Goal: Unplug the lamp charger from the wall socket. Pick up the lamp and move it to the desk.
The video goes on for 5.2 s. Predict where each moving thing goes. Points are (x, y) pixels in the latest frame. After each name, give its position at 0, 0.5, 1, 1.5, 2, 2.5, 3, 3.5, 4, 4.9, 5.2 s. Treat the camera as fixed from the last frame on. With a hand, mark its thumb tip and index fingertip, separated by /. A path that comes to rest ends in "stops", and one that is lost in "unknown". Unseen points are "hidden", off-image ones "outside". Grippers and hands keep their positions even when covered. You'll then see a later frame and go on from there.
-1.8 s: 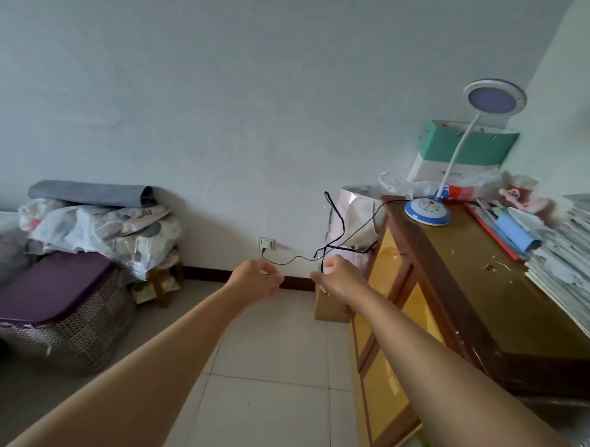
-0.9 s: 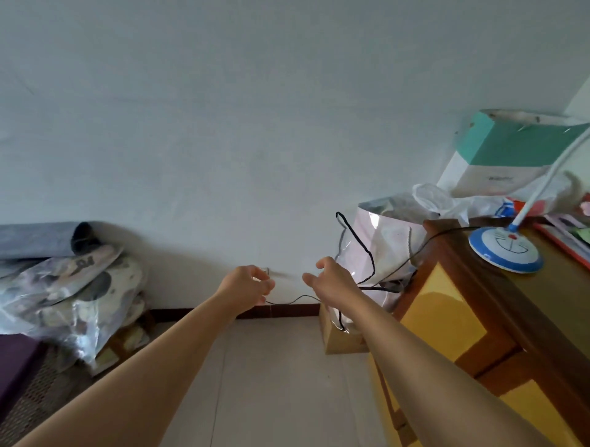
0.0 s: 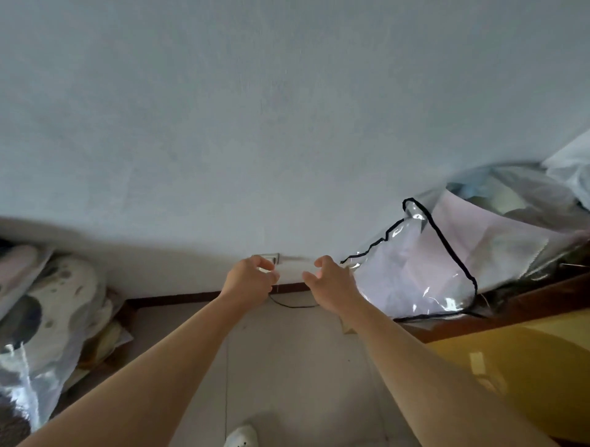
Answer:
white lamp charger plug: (266, 265) (266, 265) (266, 265) (266, 267) (266, 281) (262, 258) (268, 215) (296, 149) (339, 82) hidden hidden
black lamp cable: (295, 307) (295, 307) (295, 307) (295, 307) (284, 324) (282, 309) (295, 281) (343, 286) (445, 348) hidden hidden
left hand: (276, 272)/(275, 269) (263, 261)/(264, 258) (262, 271)/(260, 264) (262, 268)/(265, 270) (259, 281)/(261, 281) (262, 258)/(263, 257) (268, 213)/(270, 212) (287, 138)/(298, 154) (358, 3)/(361, 95) unknown
right hand: (305, 270)/(317, 261) (282, 266)/(291, 262) (272, 267)/(277, 264) (269, 263)/(268, 266) (268, 276)/(266, 281) (266, 255)/(266, 253) (277, 212)/(277, 208) (323, 229)/(308, 196) (460, 314)/(444, 319) unknown

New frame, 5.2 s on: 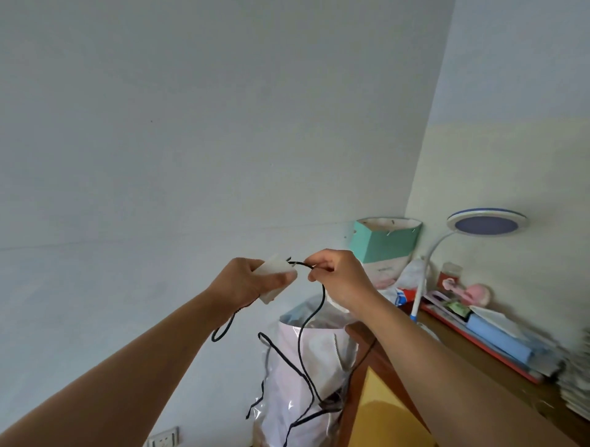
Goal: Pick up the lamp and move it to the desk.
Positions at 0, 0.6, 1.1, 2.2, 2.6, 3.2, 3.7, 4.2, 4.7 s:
white lamp charger plug: (275, 277) (221, 232) (312, 259) (340, 226) (349, 243) (378, 257) (389, 268) (388, 276) (385, 275)
black lamp cable: (309, 266) (294, 248) (339, 206) (352, 278) (361, 275) (394, 250) (399, 253) (396, 257) (391, 258)
left hand: (297, 271)/(273, 283) (234, 222)/(233, 230) (321, 246)/(326, 251) (347, 217)/(350, 225) (364, 240)/(352, 248) (387, 250)/(389, 255) (400, 259)/(399, 264) (396, 268)/(396, 271) (393, 266)/(392, 267)
right hand: (315, 271)/(303, 262) (337, 302)/(339, 313) (356, 242)/(354, 247) (371, 310)/(365, 297) (399, 276)/(395, 285) (401, 261)/(398, 265) (404, 255)/(403, 258) (411, 260)/(406, 258) (416, 270)/(421, 274)

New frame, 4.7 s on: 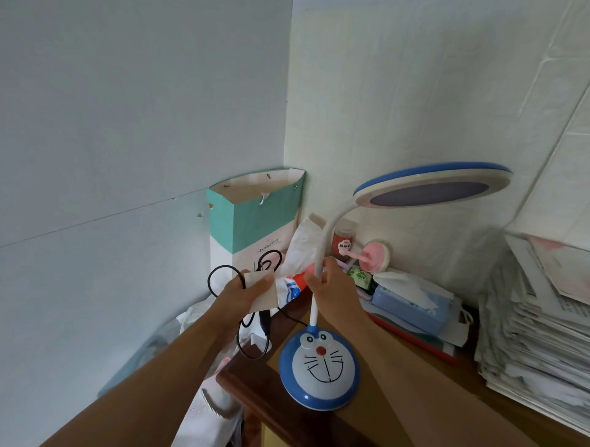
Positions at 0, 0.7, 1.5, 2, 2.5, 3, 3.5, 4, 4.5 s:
blue and white Doraemon desk lamp: (319, 369) (319, 373) outside outside hidden hidden hidden hidden hidden
white lamp charger plug: (262, 290) (257, 286) (349, 364) outside hidden hidden hidden hidden hidden
black lamp cable: (267, 255) (246, 322) (328, 430) outside hidden hidden hidden hidden hidden
left hand: (271, 273)/(270, 273) (265, 271)/(271, 270) (372, 339)/(370, 345) outside unknown
right hand: (307, 267)/(316, 269) (310, 274)/(317, 272) (430, 338)/(431, 329) outside unknown

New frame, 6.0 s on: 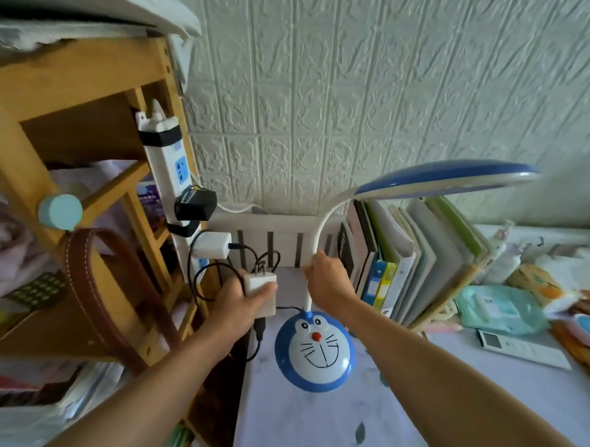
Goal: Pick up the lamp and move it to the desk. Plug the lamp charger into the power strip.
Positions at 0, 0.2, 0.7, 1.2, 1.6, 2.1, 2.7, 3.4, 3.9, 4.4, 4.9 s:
blue and white Doraemon desk lamp: (315, 351) (311, 337) (311, 317) stops
white lamp charger plug: (261, 294) (265, 292) (268, 293) (268, 299) (263, 305) (252, 306) (223, 289) (236, 277) (217, 256) (238, 231) (244, 219)
black lamp cable: (217, 265) (222, 268) (233, 280) (231, 286) (223, 293) (204, 293) (271, 303) (247, 206) (329, 312) (272, 360) (276, 242)
left hand: (273, 278)/(259, 283) (276, 279)/(265, 277) (275, 281)/(264, 281) (275, 288)/(267, 288) (271, 291)/(258, 292) (259, 288)/(249, 287) (225, 264)/(221, 270) (249, 253)/(247, 250) (240, 232)/(200, 204) (261, 214)/(234, 198) (267, 202)/(241, 189)
right hand: (306, 264)/(310, 264) (304, 258)/(306, 258) (297, 259)/(295, 259) (289, 265)/(286, 263) (290, 268)/(291, 265) (266, 253)/(269, 272) (262, 278)/(255, 284) (275, 215)/(262, 207) (325, 235)/(319, 240) (298, 224)/(287, 215) (249, 196)/(240, 207)

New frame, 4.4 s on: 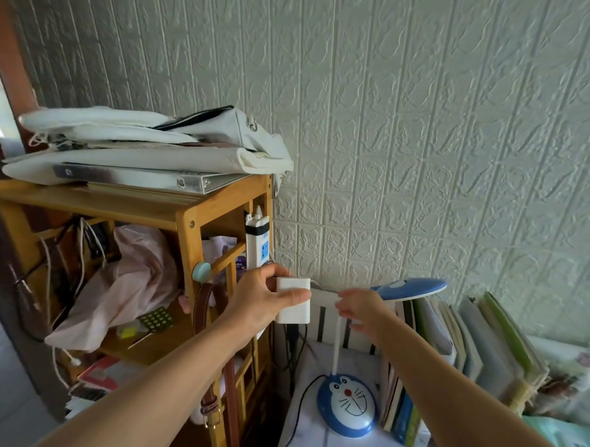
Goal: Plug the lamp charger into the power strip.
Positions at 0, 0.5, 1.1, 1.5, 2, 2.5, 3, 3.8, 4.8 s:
white lamp charger plug: (293, 300) (298, 293) (295, 280) (293, 281) (284, 261) (282, 257) (280, 256) (274, 254) (282, 255)
black lamp cable: (301, 404) (318, 313) (314, 348) (324, 342) (308, 336) (307, 335) (308, 335) (305, 335) (308, 307)
left hand: (310, 292)/(294, 278) (315, 284)/(300, 273) (301, 260)/(292, 261) (294, 262)/(289, 264) (269, 279)/(260, 268) (265, 272)/(260, 259) (266, 272)/(259, 259) (267, 269)/(262, 255) (288, 267)/(285, 246)
right hand: (341, 303)/(333, 295) (305, 276)/(298, 283) (324, 301)/(320, 303) (298, 280)/(297, 283) (291, 256)/(293, 250) (287, 253)/(290, 247) (286, 251)/(290, 247) (279, 251)/(285, 245) (309, 263)/(312, 262)

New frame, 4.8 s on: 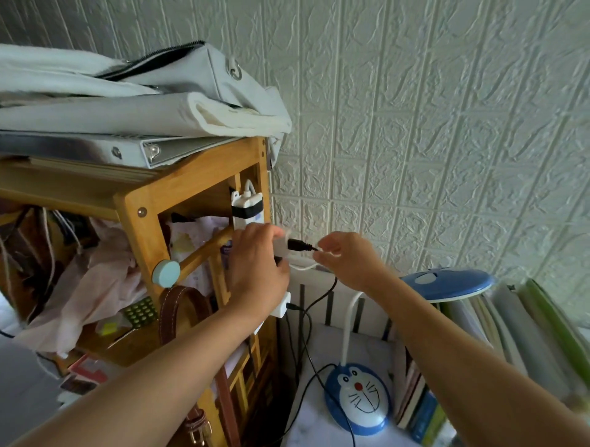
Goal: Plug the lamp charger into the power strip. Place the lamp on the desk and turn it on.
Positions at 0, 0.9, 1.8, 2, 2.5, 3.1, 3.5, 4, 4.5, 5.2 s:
black lamp cable: (311, 309) (303, 312) (334, 405) (334, 405) (334, 405) outside (301, 365) (284, 355) (292, 359) (298, 330)
left hand: (285, 258)/(282, 232) (284, 256)/(289, 232) (300, 346)/(308, 301) (306, 381)/(312, 330) outside/(314, 400) outside/(319, 411) outside/(318, 397) outside/(274, 424) outside/(278, 403) (324, 436)/(322, 387)
right hand: (313, 252)/(317, 249) (306, 243)/(305, 245) (320, 333)/(340, 288) (326, 359)/(342, 312) (316, 423)/(331, 379) (323, 387)/(326, 376) (305, 376)/(304, 382) (283, 361)/(281, 368) (288, 377)/(285, 386) (340, 405)/(357, 372)

